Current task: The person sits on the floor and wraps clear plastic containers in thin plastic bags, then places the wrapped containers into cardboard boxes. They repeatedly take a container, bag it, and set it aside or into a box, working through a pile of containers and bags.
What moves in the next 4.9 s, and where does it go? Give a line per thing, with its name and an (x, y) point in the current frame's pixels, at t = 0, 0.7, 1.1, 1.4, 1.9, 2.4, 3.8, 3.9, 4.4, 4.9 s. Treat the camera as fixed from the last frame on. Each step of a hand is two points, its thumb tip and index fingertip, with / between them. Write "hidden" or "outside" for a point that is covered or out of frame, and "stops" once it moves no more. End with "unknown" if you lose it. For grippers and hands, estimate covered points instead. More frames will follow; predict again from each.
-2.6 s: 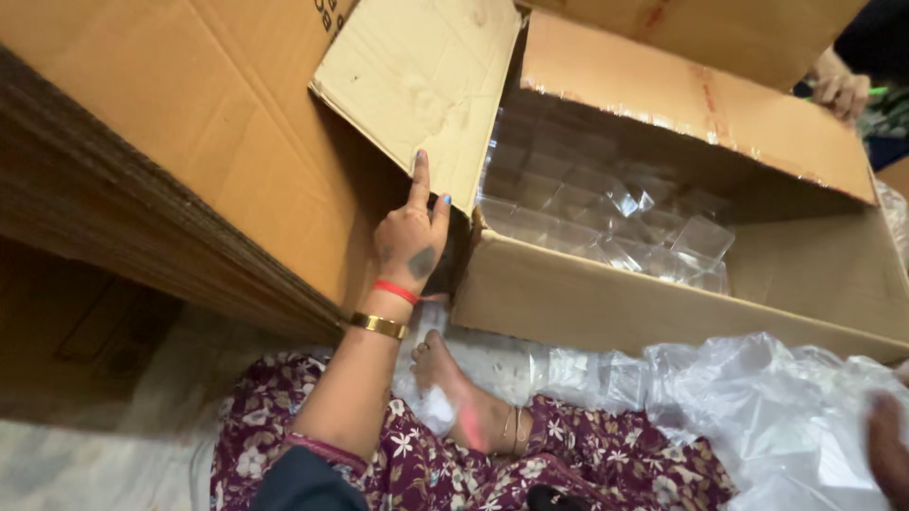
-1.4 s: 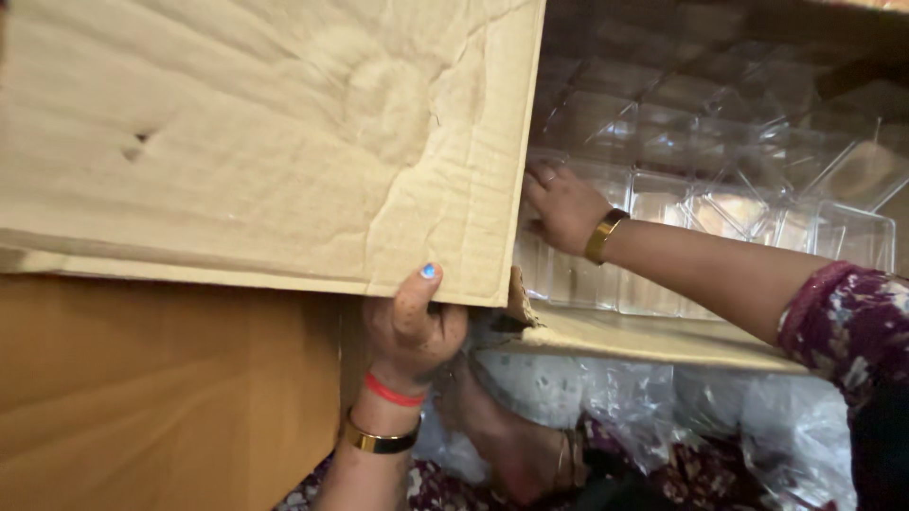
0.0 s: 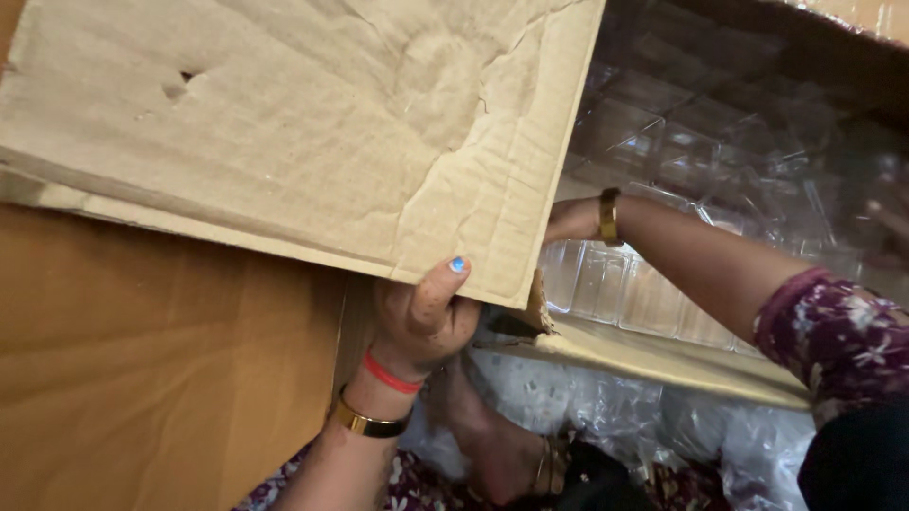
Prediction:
cardboard box flap: (305, 135) (355, 135) (452, 166) (498, 183) (493, 176) (357, 121) (390, 155) (398, 152) (448, 142) (462, 124)
clear plastic container: hidden hidden (720, 168) outside (552, 384) (545, 393) (543, 414) stops
clear plastic container: hidden hidden hidden hidden hidden hidden hidden hidden (672, 210) (640, 205)
left hand: (472, 261)/(461, 262) (476, 264)/(482, 257) (480, 256)/(493, 234) (486, 242)/(489, 217) (476, 236)/(480, 206) (471, 254)/(460, 233) (479, 262)/(478, 254) (477, 262)/(480, 252) (483, 258)/(490, 242) (488, 256)/(495, 237)
right hand: (525, 242)/(504, 226) (554, 253)/(522, 235) (745, 189)/(667, 109) (793, 479)/(710, 360) (576, 383)/(564, 357) (567, 394)/(579, 359) (578, 290)/(547, 219) (577, 272)/(551, 212) (697, 186)/(692, 196) (636, 195)/(666, 179)

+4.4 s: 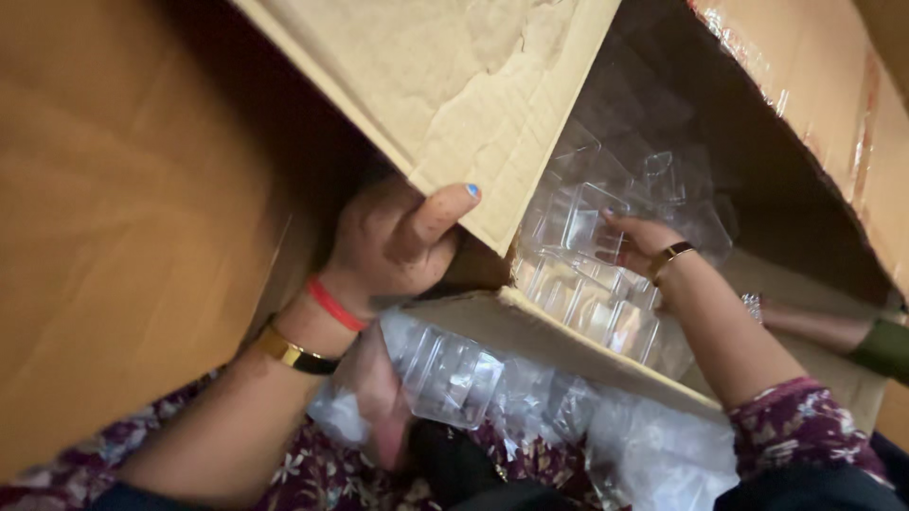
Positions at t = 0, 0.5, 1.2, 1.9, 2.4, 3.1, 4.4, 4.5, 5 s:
cardboard box flap: (447, 85) (465, 72) (455, 70) (514, 147) (514, 152) (517, 163) (356, 46) (354, 48) (374, 73)
clear plastic container: (585, 224) (562, 214) (551, 233) (744, 326) (507, 408) (494, 429) (514, 430) stops
clear plastic container: hidden hidden hidden hidden hidden hidden (532, 291) (531, 292) (611, 318)
left hand: (443, 215)/(471, 193) (448, 214)/(476, 189) (448, 216)/(473, 192) (456, 186)/(492, 163) (451, 180)/(483, 153) (453, 180)/(492, 146) (428, 218)/(443, 205) (430, 216)/(443, 203) (434, 210)/(438, 197)
right hand: (605, 210)/(598, 219) (560, 205)/(582, 199) (504, 254)/(524, 188) (756, 404)/(792, 321) (550, 407)/(526, 355) (536, 444)/(526, 411) (541, 308)/(526, 257) (543, 309)/(529, 257) (629, 316)/(606, 269)

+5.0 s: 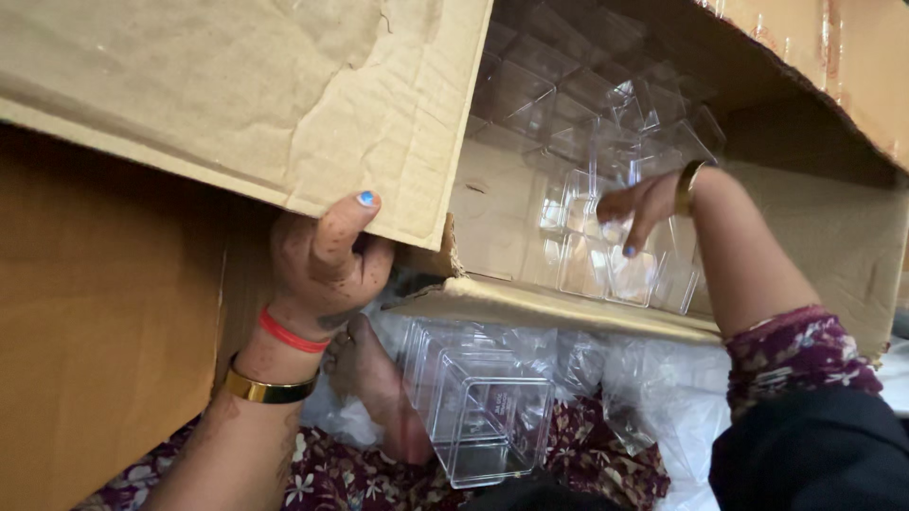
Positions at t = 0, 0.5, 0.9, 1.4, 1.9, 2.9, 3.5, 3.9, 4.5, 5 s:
cardboard box flap: (270, 85) (270, 84) (268, 84) (268, 90) (261, 89) (246, 80) (257, 83) (265, 93) (378, 124) (402, 115)
clear plastic container: (608, 264) (606, 265) (595, 267) (553, 261) (541, 257) (473, 202) (476, 243) (486, 237) (524, 174) outside
left hand: (383, 207)/(370, 198) (380, 207)/(373, 199) (379, 208)/(366, 202) (382, 208)/(366, 202) (382, 208)/(369, 201) (388, 211)/(376, 200) (395, 209)/(378, 199) (390, 213)/(388, 203) (396, 194)/(387, 169) (446, 360)/(376, 281)
right hand: (624, 258)/(594, 215) (604, 273)/(583, 227) (614, 251)/(605, 241) (586, 255)/(576, 253) (562, 251)/(567, 251) (475, 199)/(466, 194) (466, 217)/(443, 189) (468, 214)/(441, 203) (544, 161)/(522, 135) (671, 492)/(608, 373)

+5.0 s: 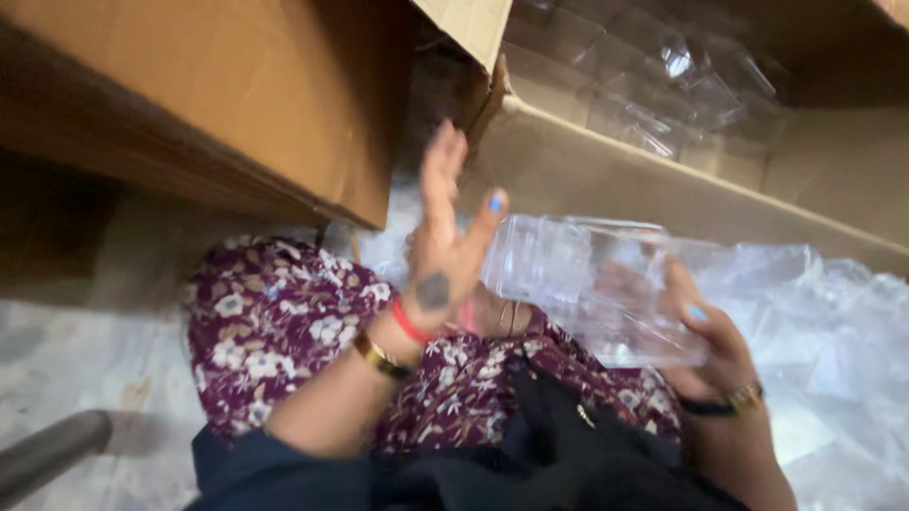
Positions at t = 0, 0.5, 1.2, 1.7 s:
clear plastic container: (635, 301) (623, 201) (636, 198) (636, 198)
left hand: (496, 207)/(446, 145) (526, 207)/(511, 172) (419, 282)/(426, 275) (419, 279)/(422, 271)
right hand: (684, 304)/(637, 233) (648, 203)/(605, 182) (666, 269)/(681, 215) (620, 338)/(694, 294)

